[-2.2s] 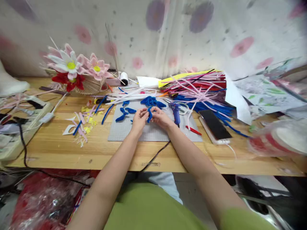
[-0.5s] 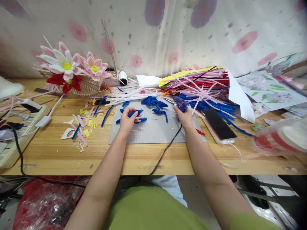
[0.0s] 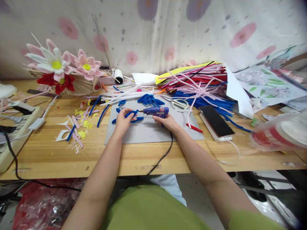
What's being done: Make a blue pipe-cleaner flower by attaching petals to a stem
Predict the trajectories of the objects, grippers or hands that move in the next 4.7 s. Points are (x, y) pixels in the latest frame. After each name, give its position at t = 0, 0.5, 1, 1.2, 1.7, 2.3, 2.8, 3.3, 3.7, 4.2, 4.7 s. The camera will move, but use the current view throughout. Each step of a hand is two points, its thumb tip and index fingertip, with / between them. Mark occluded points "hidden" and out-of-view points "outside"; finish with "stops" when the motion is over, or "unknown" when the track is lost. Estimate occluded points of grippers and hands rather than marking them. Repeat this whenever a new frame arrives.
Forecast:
right hand: (152, 117)/(155, 119) (150, 118)/(152, 118) (151, 118)/(151, 114) (150, 118)/(151, 115) (150, 117)/(151, 114) (151, 116)/(152, 112) (152, 115)/(153, 112) (152, 116)/(152, 112) (152, 115)/(153, 112) (152, 115)/(152, 113) (151, 117)/(151, 113)

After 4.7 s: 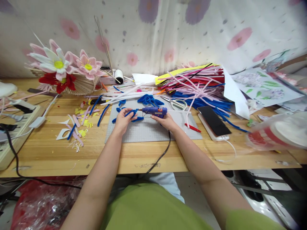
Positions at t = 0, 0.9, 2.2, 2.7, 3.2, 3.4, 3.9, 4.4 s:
blue hot glue gun: (156, 111) (155, 112) (156, 112) (177, 103) (172, 107) (170, 108) stops
blue pipe-cleaner petal: (132, 112) (132, 112) (132, 113) (130, 111) (110, 107) (105, 107) (102, 111) (106, 111)
blue pipe-cleaner flower on stem: (116, 116) (116, 116) (116, 116) (116, 116) (116, 116) (116, 116) (117, 117) (119, 101)
left hand: (135, 112)/(131, 110) (135, 113)/(131, 110) (135, 112)/(131, 110) (132, 109)/(129, 107) (109, 104)/(108, 103) (106, 104)/(103, 103) (103, 107)/(100, 107) (106, 108)/(104, 107)
right hand: (150, 116)/(151, 113) (150, 118)/(150, 115) (151, 117)/(151, 114) (170, 105)/(172, 106) (170, 112)/(177, 108) (166, 120)/(171, 121) (123, 116)/(123, 115) (131, 104)/(132, 106)

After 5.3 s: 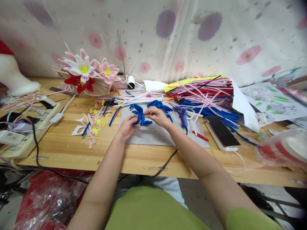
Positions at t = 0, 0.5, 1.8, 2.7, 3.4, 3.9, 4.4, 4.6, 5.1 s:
blue pipe-cleaner petal: (137, 121) (138, 122) (135, 111) hidden hidden hidden hidden hidden hidden
blue pipe-cleaner flower on stem: (139, 113) (141, 117) (141, 108) (130, 94) (144, 106) (148, 114) (146, 114) (145, 113) (144, 114)
left hand: (138, 119)/(138, 116) (141, 119)/(138, 117) (146, 112)/(145, 114) (133, 100)/(131, 102) (138, 111)/(139, 114) (140, 116)/(140, 120) (139, 119)/(139, 124) (137, 117)/(139, 122) (138, 116)/(139, 120)
right hand: (144, 116)/(143, 116) (146, 120)/(145, 119) (145, 113)/(145, 113) (150, 105)/(152, 111) (145, 113)/(149, 111) (146, 108)/(151, 101) (143, 114)/(143, 102) (148, 108)/(150, 99) (148, 110)/(151, 107)

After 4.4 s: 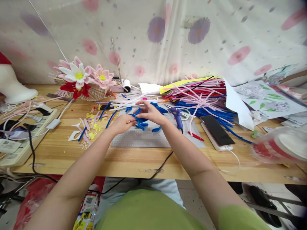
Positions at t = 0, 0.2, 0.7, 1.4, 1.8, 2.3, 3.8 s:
blue pipe-cleaner flower on stem: (138, 118) (138, 117) (136, 118) (137, 117) (134, 107) (138, 107) (139, 110)
left hand: (134, 122)/(134, 127) (132, 120)/(134, 125) (133, 119)/(135, 123) (136, 122)/(135, 120) (141, 113)/(135, 113) (144, 119)/(139, 117) (139, 115)/(138, 114)
right hand: (137, 117)/(137, 105) (142, 111)/(144, 102) (143, 113)/(146, 110) (142, 114)/(142, 114) (138, 116)/(144, 114) (137, 112)/(142, 113) (141, 112)/(145, 103)

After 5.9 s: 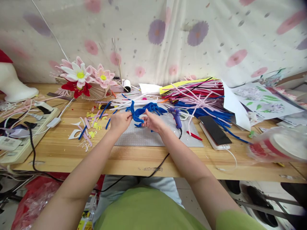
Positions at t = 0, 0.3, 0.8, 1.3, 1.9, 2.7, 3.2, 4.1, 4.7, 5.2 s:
blue pipe-cleaner flower on stem: (136, 113) (135, 113) (137, 113) (140, 115) (141, 113) (138, 112) (129, 116) (127, 114) (128, 107) (129, 109)
left hand: (131, 115)/(131, 119) (130, 115)/(130, 119) (134, 117)/(134, 120) (136, 118)/(136, 120) (136, 115)/(137, 116) (133, 116)/(133, 118) (126, 120)/(126, 123) (125, 118)/(126, 122) (132, 111)/(132, 115) (133, 113)/(135, 114)
right hand: (143, 109)/(142, 113) (136, 117)/(138, 118) (140, 116)/(144, 116) (138, 118)/(139, 117) (139, 116)/(140, 115) (135, 111)/(137, 111) (133, 115)/(136, 115) (135, 118)/(135, 111) (147, 104)/(147, 107) (143, 111)/(143, 113)

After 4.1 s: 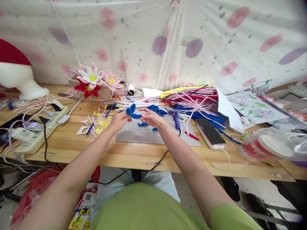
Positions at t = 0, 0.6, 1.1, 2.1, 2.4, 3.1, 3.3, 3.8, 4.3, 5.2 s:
blue pipe-cleaner flower on stem: (132, 112) (133, 106) (134, 108) (127, 108) (127, 109) (130, 108) (132, 108) (133, 109) (133, 108) (134, 104)
left hand: (131, 115)/(131, 119) (137, 110)/(136, 113) (137, 112)/(139, 113) (127, 111)/(131, 110) (129, 111)/(134, 111) (131, 112)/(133, 111) (132, 112)/(137, 112) (131, 112)/(133, 114) (131, 111)/(133, 112) (135, 108)/(135, 107)
right hand: (140, 115)/(140, 110) (150, 104)/(150, 106) (146, 110)/(146, 112) (133, 112)/(135, 115) (130, 115)/(131, 117) (138, 108)/(140, 106) (138, 106)/(140, 105) (136, 105)/(137, 105) (138, 103)/(140, 105) (143, 103)/(141, 101)

